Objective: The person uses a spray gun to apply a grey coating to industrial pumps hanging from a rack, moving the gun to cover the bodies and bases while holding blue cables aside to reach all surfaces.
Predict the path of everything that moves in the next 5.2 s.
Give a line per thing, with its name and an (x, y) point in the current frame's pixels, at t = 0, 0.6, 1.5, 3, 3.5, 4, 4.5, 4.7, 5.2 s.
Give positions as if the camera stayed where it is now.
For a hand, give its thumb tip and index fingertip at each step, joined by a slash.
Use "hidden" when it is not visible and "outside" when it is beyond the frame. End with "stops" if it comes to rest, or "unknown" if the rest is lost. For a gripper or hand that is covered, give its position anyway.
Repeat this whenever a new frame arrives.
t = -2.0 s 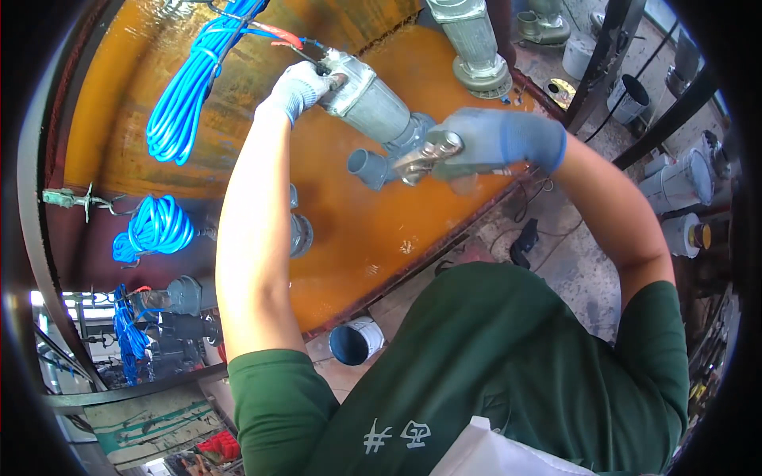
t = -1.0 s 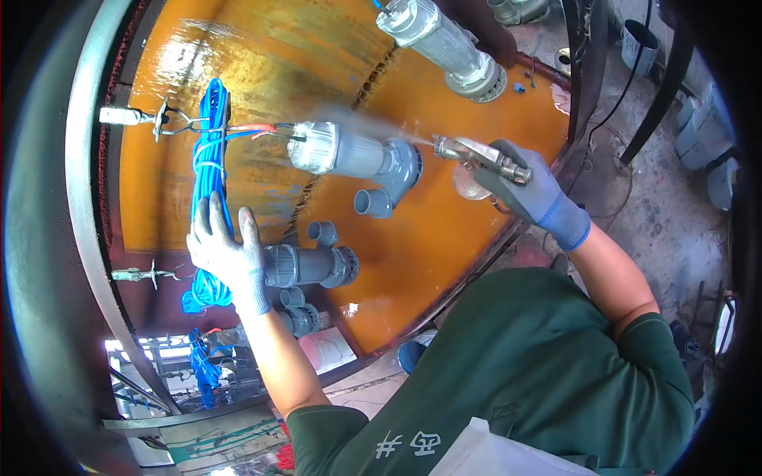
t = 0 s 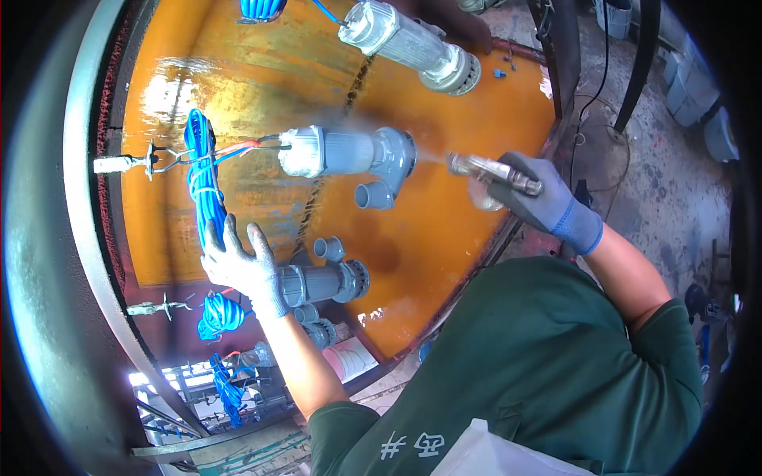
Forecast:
metal spray gun: (491, 174) (491, 171) (500, 153) (505, 153) (485, 189) (493, 190) (498, 202) (509, 172) (505, 195)
grey submersible pump: (348, 155) (344, 166) (356, 153) (363, 168) (353, 177) stops
coiled blue cable bundle: (204, 184) (202, 190) (201, 167) (214, 105) (208, 114) stops
left hand: (250, 226)/(228, 217) (244, 234)/(237, 233) (231, 225)/(224, 227) (226, 104)/(221, 95) (222, 109)/(198, 101) (225, 108)/(200, 103) (221, 104)/(193, 109) stops
right hand: (491, 198)/(496, 190) (488, 192)/(493, 186) (499, 171)/(510, 165) (498, 182)/(496, 169) (489, 201)/(489, 191) (494, 203)/(494, 195) (498, 215)/(500, 208) (503, 186)/(504, 184) (508, 203)/(506, 195)

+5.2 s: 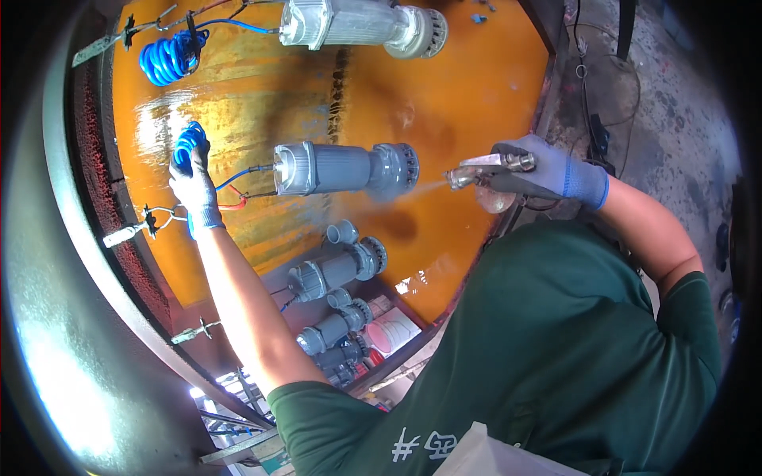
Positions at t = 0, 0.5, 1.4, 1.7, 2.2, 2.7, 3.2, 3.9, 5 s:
metal spray gun: (489, 168) (491, 129) (470, 170) (468, 163) (479, 140) (476, 173) (478, 171) (485, 153) (477, 151)
coiled blue cable bundle: (190, 150) (193, 157) (195, 191) (197, 193) (196, 191) (195, 191) (197, 189) (194, 192) (187, 184)
left hand: (197, 146)/(176, 154) (202, 165)/(181, 159) (201, 214)/(181, 205) (200, 221)/(183, 209) (196, 235)/(183, 215) (198, 241)/(183, 220) (204, 254)/(188, 239) (195, 275)/(195, 263) (202, 253)/(198, 248)
right hand: (493, 177)/(492, 166) (489, 148)/(487, 144) (476, 177)/(475, 163) (474, 177)/(472, 165) (478, 164)/(475, 158) (482, 182)/(484, 175) (480, 183)/(485, 177) (489, 174)/(490, 165) (484, 170)/(489, 160)

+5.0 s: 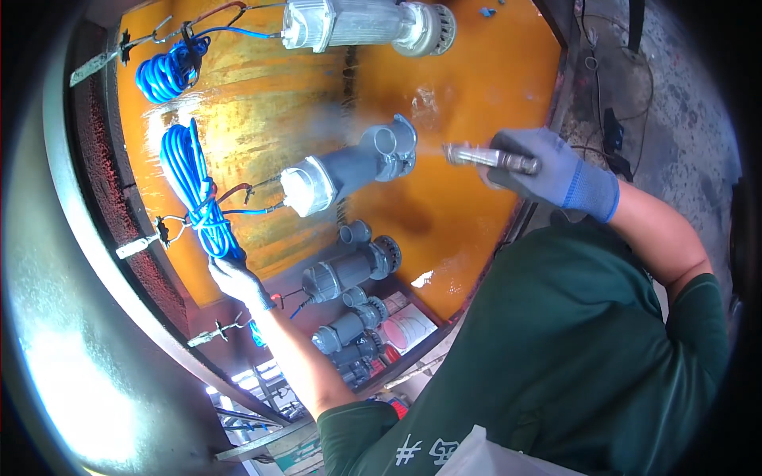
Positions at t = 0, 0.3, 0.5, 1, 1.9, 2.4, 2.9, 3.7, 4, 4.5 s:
metal spray gun: (488, 158) (495, 183) (487, 180) (487, 152) (471, 161) (389, 129) (351, 164) (295, 129) (284, 138) (315, 111)
grey submersible pump: (349, 170) (348, 171) (347, 170) (343, 170) (323, 188) (263, 254) (274, 257) (272, 270) stops
coiled blue cable bundle: (198, 193) (198, 190) (199, 190) (204, 213) (207, 248) (202, 280) (206, 291) (188, 277) stops
left hand: (216, 258)/(212, 253) (217, 257)/(212, 254) (218, 256)/(213, 253) (210, 265)/(195, 262) (194, 258)/(198, 234) (221, 273)/(205, 252) (231, 292)/(223, 281) (489, 281)/(492, 280) (508, 298)/(512, 300) (465, 265)/(469, 268)
right hand: (495, 178)/(500, 167) (501, 199)/(506, 183) (493, 196)/(498, 179) (490, 173)/(491, 155) (478, 192)/(479, 171) (403, 170)/(407, 141) (354, 181)/(352, 154) (291, 134)/(279, 106) (292, 157)/(287, 125) (336, 137)/(320, 107)

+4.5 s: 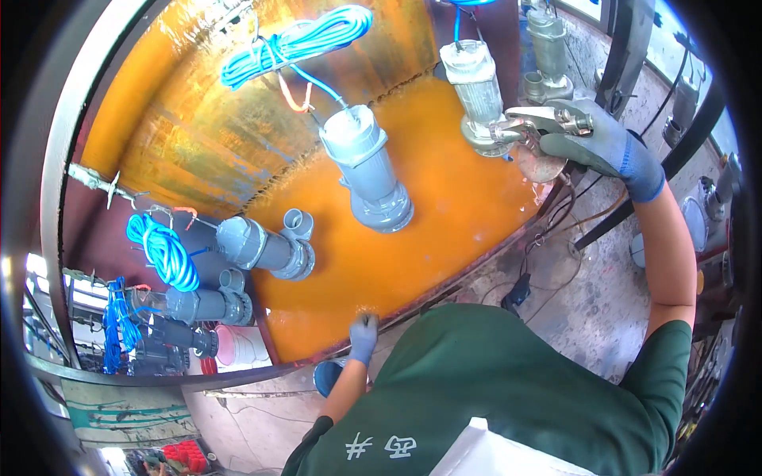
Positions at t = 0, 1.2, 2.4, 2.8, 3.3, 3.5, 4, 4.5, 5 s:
metal spray gun: (538, 126) (521, 130) (499, 137) (472, 110) (463, 170) (483, 226) (460, 269) (477, 241) (475, 269)
grey submersible pump: (367, 170) (348, 178) (339, 180) (339, 175) (347, 165) (355, 165) (353, 173) (333, 183) (332, 181)
coiled blue cable bundle: (295, 45) (309, 63) (290, 75) (287, 77) (289, 75) (292, 72) (298, 74) (300, 71) (282, 79)
left hand: (374, 315)/(373, 320) (277, 64)/(288, 69) (221, 98)/(240, 89) (239, 106)/(241, 97) (247, 104)/(247, 95) (249, 101)/(244, 96) (262, 102)/(259, 90) (301, 98)/(284, 79) (239, 112)/(237, 94)
right hand: (544, 148)/(527, 124) (519, 158)/(521, 147) (498, 140)/(496, 123) (485, 148)/(473, 110) (470, 209)/(470, 189) (486, 244)/(485, 228) (467, 282)/(470, 262) (493, 241)/(500, 220) (473, 295)/(482, 277)

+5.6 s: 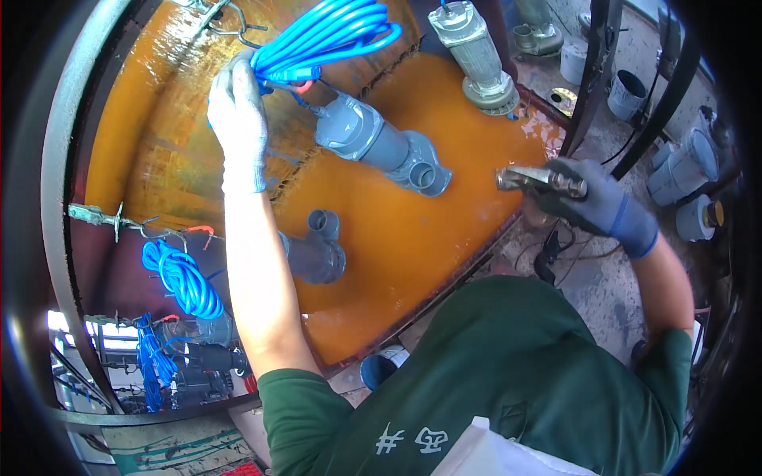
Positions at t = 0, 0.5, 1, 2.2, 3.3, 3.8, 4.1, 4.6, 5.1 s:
metal spray gun: (538, 182) (519, 89) (484, 94) (536, 187) (475, 63) (550, 223) (587, 291) (597, 288) hidden
grey submersible pump: (381, 144) (379, 134) (359, 141) (375, 134) (382, 135) (381, 128) (382, 127) (373, 147) (373, 147)
coiled blue cable bundle: (319, 42) (292, 87) (306, 59) (270, 100) (244, 108) (251, 103) (261, 98) (269, 87) (269, 87)
left hand: (250, 67)/(253, 55) (234, 79)/(238, 72) (247, 71)/(252, 61) (198, 114)/(191, 98) (221, 159)/(203, 140) (235, 171)/(215, 151) (268, 158)/(226, 147) (259, 256)/(303, 177) (271, 379)/(277, 356)
right hand: (547, 201)/(547, 182) (532, 116)/(511, 57) (488, 131)/(490, 113) (545, 203)/(548, 192) (495, 90)/(484, 64) (551, 238)/(547, 233) (583, 301)/(586, 296) (595, 303)/(599, 296) (580, 315)/(585, 306)

